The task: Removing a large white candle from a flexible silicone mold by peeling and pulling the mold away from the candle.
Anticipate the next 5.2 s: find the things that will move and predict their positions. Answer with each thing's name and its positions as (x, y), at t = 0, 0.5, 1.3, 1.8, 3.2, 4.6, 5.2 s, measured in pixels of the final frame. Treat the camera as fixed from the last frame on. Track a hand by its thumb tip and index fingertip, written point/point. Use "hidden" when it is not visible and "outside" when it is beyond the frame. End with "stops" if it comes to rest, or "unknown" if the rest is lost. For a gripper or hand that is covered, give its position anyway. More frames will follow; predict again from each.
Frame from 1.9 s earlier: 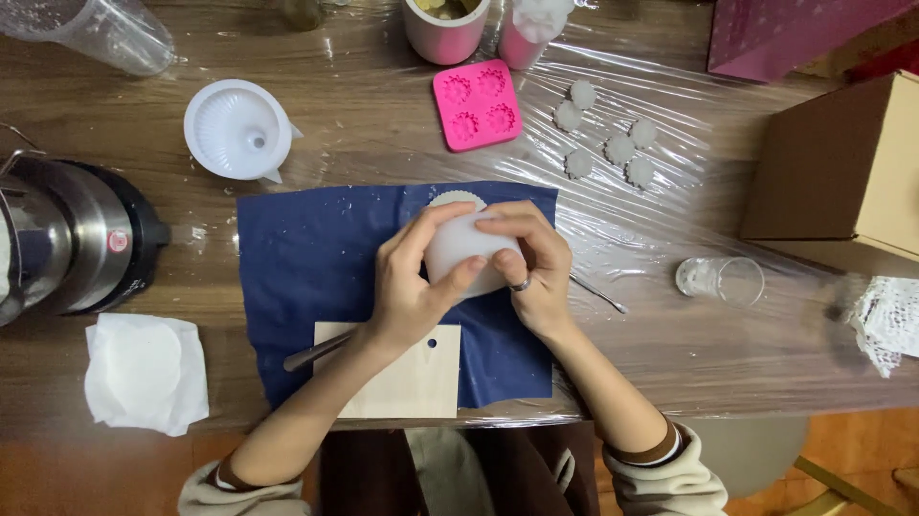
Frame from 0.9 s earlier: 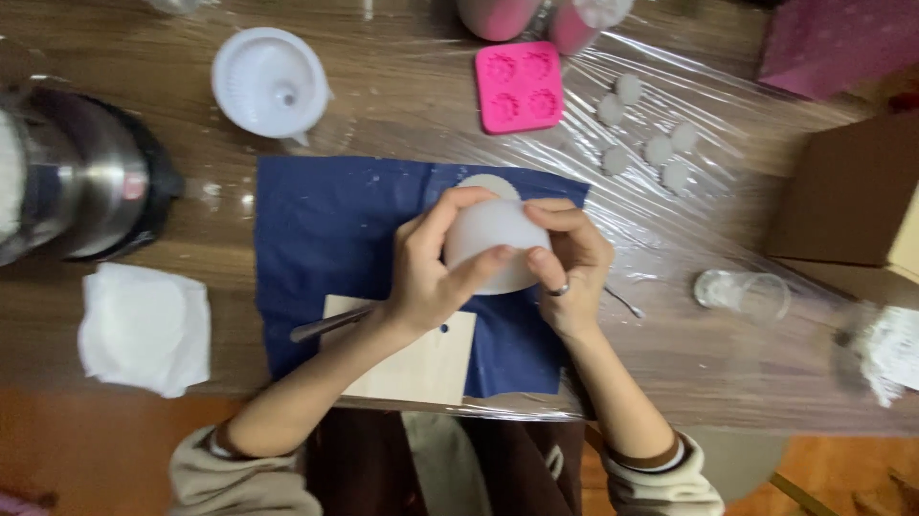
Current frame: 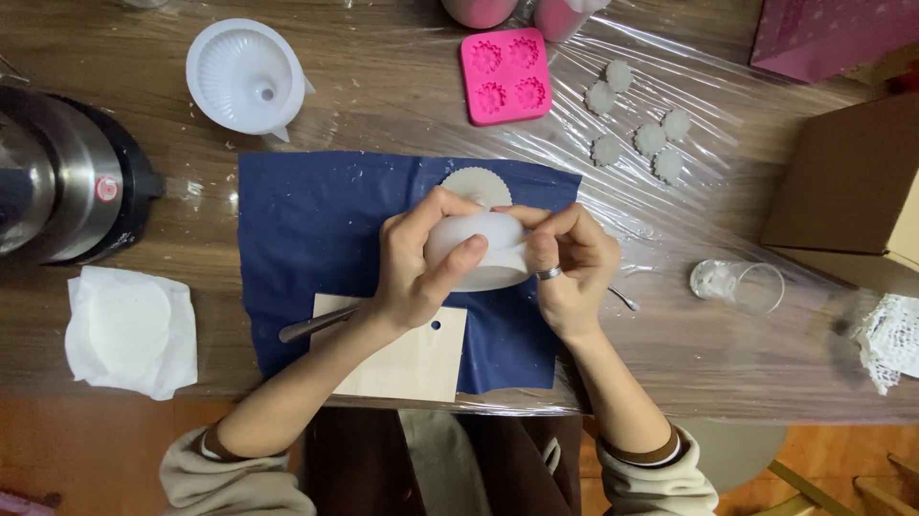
translucent white silicone jar mold: (478, 247) (478, 236) (491, 240) (494, 254) (482, 244) (477, 218) (479, 233)
large white ribbed candle: (485, 274) hidden hidden hidden hidden (479, 246) hidden
left hand: (480, 242)/(477, 221) (522, 270)/(486, 218) (516, 269)/(492, 216) (529, 276)/(492, 238) (516, 271)/(482, 209) (427, 234)/(448, 187) (501, 260)/(476, 193)
right hand: (532, 230)/(530, 247) (523, 227)/(521, 250) (531, 245)/(518, 243) (538, 244)/(516, 254) (520, 257)/(515, 238) (514, 280)/(540, 186) (514, 252)/(517, 205)

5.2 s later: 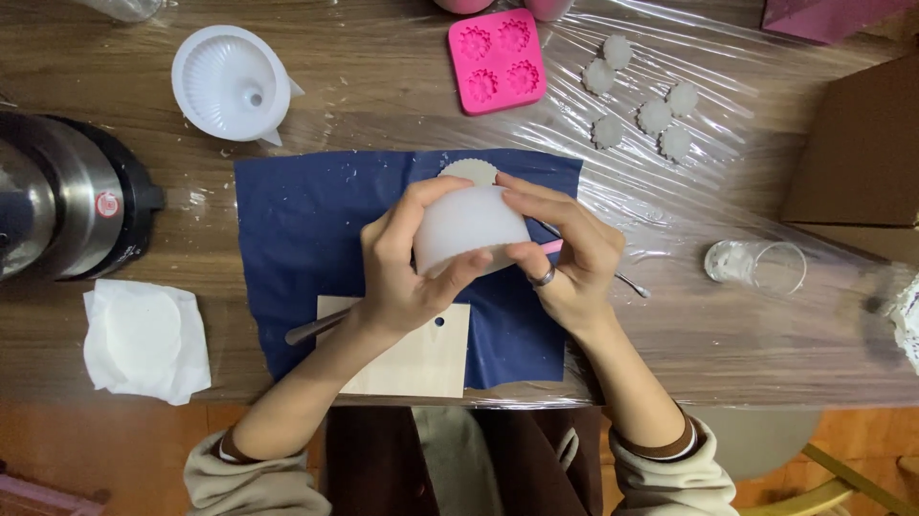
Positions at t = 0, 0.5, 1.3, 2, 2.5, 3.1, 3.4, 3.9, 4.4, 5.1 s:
translucent white silicone jar mold: (470, 229) (474, 235) (483, 248) (462, 238) (470, 256) (491, 262) (496, 254) (510, 254) (491, 252) (483, 205)
large white ribbed candle: hidden hidden (486, 277) (460, 266) (482, 276) (507, 288) (490, 286) (521, 285) (500, 280) (485, 242)
left hand: (492, 256)/(464, 187) (496, 260)/(469, 193) (486, 260)/(489, 203) (460, 257)/(458, 202) (478, 294)/(465, 226) (494, 296)/(490, 238) (474, 258)/(487, 239) (502, 309)/(462, 230) (488, 260)/(490, 214) (451, 221)/(463, 222)
right hand: (506, 247)/(509, 197) (530, 239)/(505, 210) (541, 218)/(532, 241) (476, 280)/(524, 218) (515, 289)/(509, 233) (580, 243)/(547, 257) (575, 210)/(543, 248) (592, 208)/(561, 236) (543, 309)/(552, 223) (544, 229)/(532, 201)

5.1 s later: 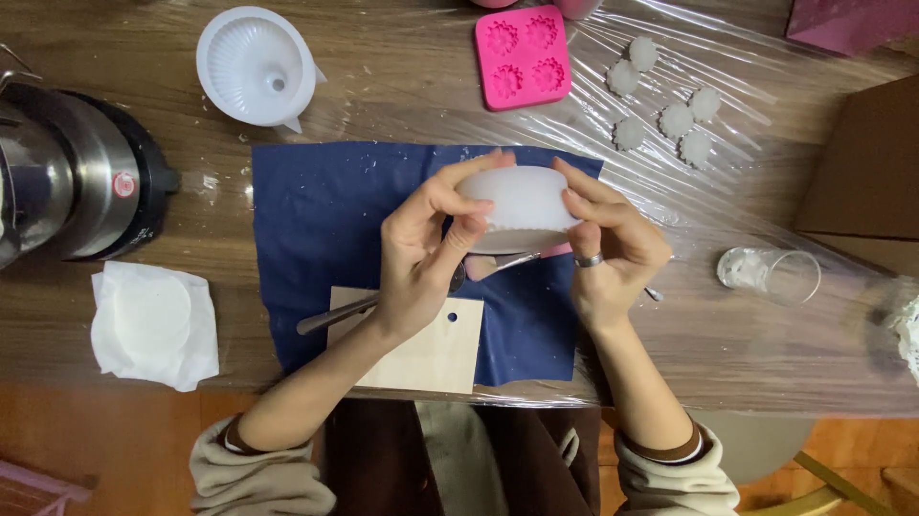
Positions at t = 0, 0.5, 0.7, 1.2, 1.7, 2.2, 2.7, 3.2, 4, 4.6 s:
translucent white silicone jar mold: (514, 201) (522, 236) (516, 239) (574, 209) (539, 226) (561, 229) (542, 199) (603, 181) (588, 259) (579, 268)
large white ribbed candle: (514, 238) (508, 272) (509, 288) (540, 248) (481, 233) (495, 236) (487, 244) (536, 214) (522, 259) (510, 237)
left hand: (485, 215)/(494, 216) (460, 202)/(466, 223) (461, 194)/(467, 217) (494, 245)/(505, 161) (525, 300)/(484, 169) (527, 292)/(517, 169) (464, 210)/(513, 189) (518, 312)/(526, 207) (550, 327)/(527, 209) (454, 281)/(499, 151)
right hand: (574, 227)/(560, 198) (605, 217)/(570, 239) (573, 215)/(562, 252) (659, 219)/(611, 224) (525, 345)/(563, 223) (581, 296)/(573, 285) (551, 341)/(569, 244) (589, 256)/(622, 240) (514, 345)/(600, 178) (505, 315)/(569, 224)

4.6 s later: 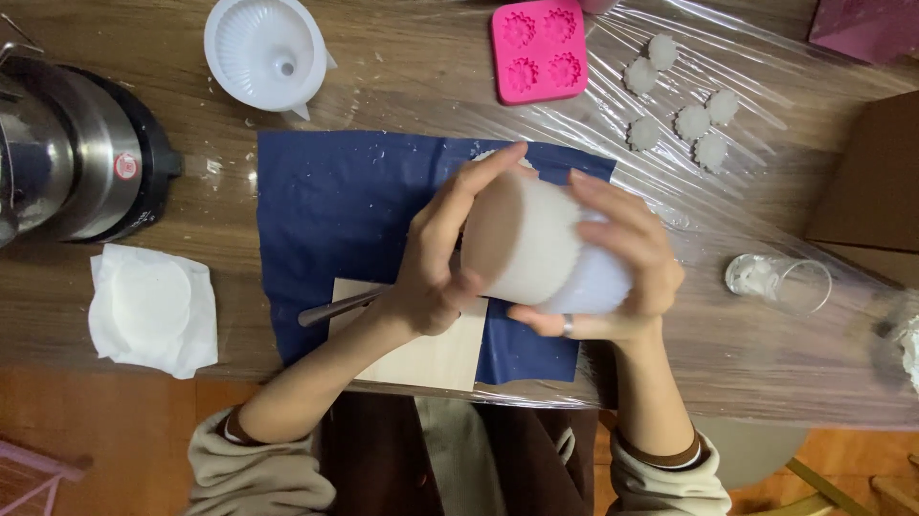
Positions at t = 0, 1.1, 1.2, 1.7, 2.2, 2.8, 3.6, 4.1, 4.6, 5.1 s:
translucent white silicone jar mold: (592, 272) (556, 274) (547, 273) (539, 266) (508, 274) (513, 263) (507, 266) (508, 267) (506, 259) (493, 285)
large white ribbed candle: (521, 238) (507, 236) (507, 231) (502, 221) (495, 218) (492, 215) (486, 216) (477, 211) (476, 210) (488, 220)
left hand: (465, 283)/(513, 150) (486, 267)/(502, 179) (481, 250)/(500, 179) (473, 235)/(487, 166) (455, 223)/(477, 162) (445, 188)/(476, 169) (439, 168)/(490, 168) (428, 158)/(479, 162) (429, 164)/(459, 161) (437, 194)/(470, 170)
right hand: (512, 316)/(582, 227) (535, 277)/(562, 254) (532, 267)/(552, 257) (511, 264)/(545, 235) (499, 281)/(514, 272) (525, 285)/(510, 275) (501, 315)/(510, 299) (509, 303)/(519, 303) (493, 262)/(505, 223) (500, 247)/(514, 236)

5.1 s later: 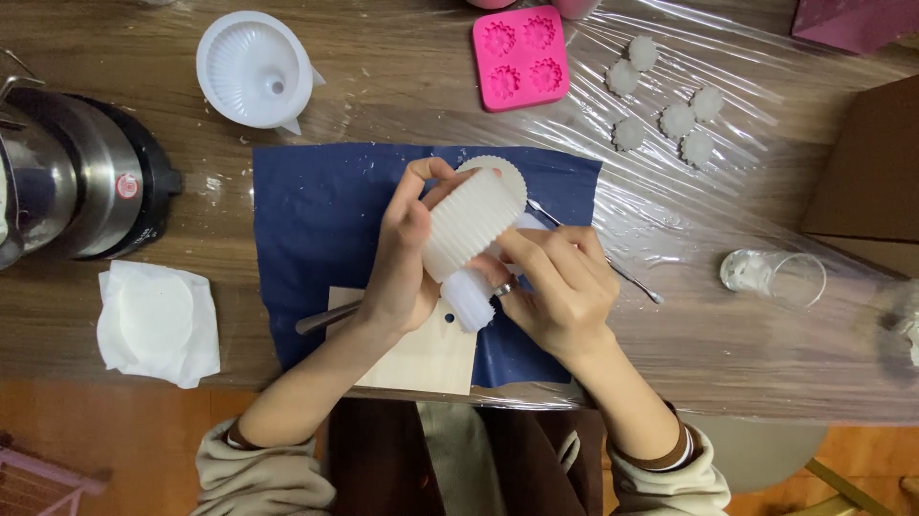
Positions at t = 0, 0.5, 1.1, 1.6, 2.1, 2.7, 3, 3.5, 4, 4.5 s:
translucent white silicone jar mold: (477, 287) (477, 299) (472, 318) (489, 313) (508, 294) (515, 292) (489, 290) (503, 308) (604, 238) (624, 242)
large white ribbed candle: (470, 224) (474, 234) (477, 248) (459, 252) (460, 260) (488, 246) (470, 237) (386, 181) (426, 196) (456, 207)
left hand: (413, 200)/(452, 175) (450, 215)/(455, 175) (457, 244)/(456, 173) (451, 287)/(419, 196) (462, 315)/(427, 205) (483, 236)/(518, 191) (454, 208)/(498, 176) (317, 154)/(358, 128) (339, 180)/(458, 110) (371, 179)/(489, 142)
right hand: (484, 249)/(496, 238) (507, 277)/(491, 276) (508, 293)/(499, 295) (493, 289)/(516, 266) (481, 287)/(517, 218) (515, 255)/(543, 256) (491, 272)/(495, 278) (504, 370)/(524, 360) (638, 211)/(651, 199) (678, 190)/(641, 146)

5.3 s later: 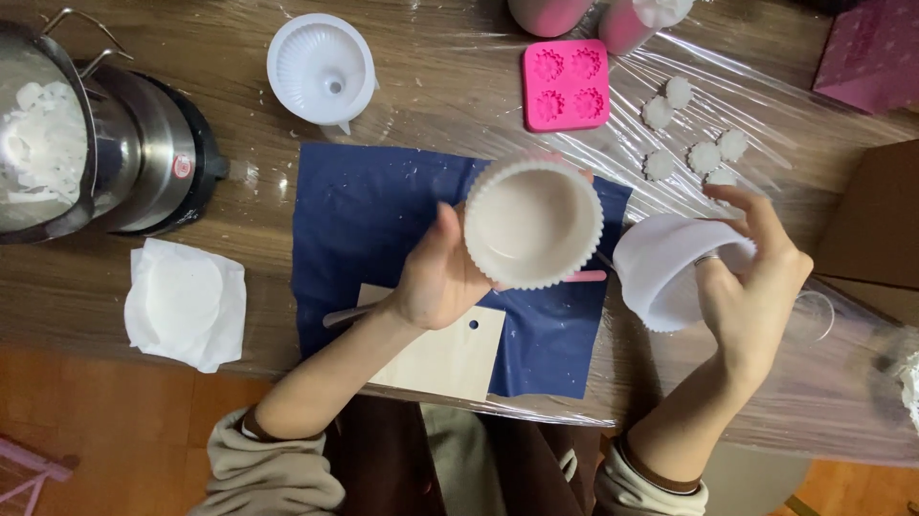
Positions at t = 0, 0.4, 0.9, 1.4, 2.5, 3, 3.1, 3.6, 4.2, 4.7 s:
translucent white silicone jar mold: (678, 269) (662, 269) (674, 255) (689, 242) (571, 281) (558, 282) (558, 286) (561, 269) (540, 249) (556, 254)
large white ribbed candle: (531, 222) (529, 222) (464, 180) (453, 179) (439, 152) stops
left hand: (445, 206)/(524, 195) (463, 217)/(530, 197) (393, 156)/(458, 151) (446, 132)/(441, 126) (572, 346)/(561, 218) (560, 306)/(551, 238) (554, 280)/(550, 239) (542, 239)/(551, 216) (510, 214)/(521, 198) (507, 210)/(528, 179)
right hand: (718, 260)/(706, 195) (695, 286)/(678, 200) (699, 276)/(688, 193) (746, 274)/(708, 176) (600, 370)/(603, 229) (611, 349)/(588, 233) (618, 329)/(582, 233) (644, 273)/(583, 213) (590, 248)/(584, 241) (613, 246)/(587, 280)

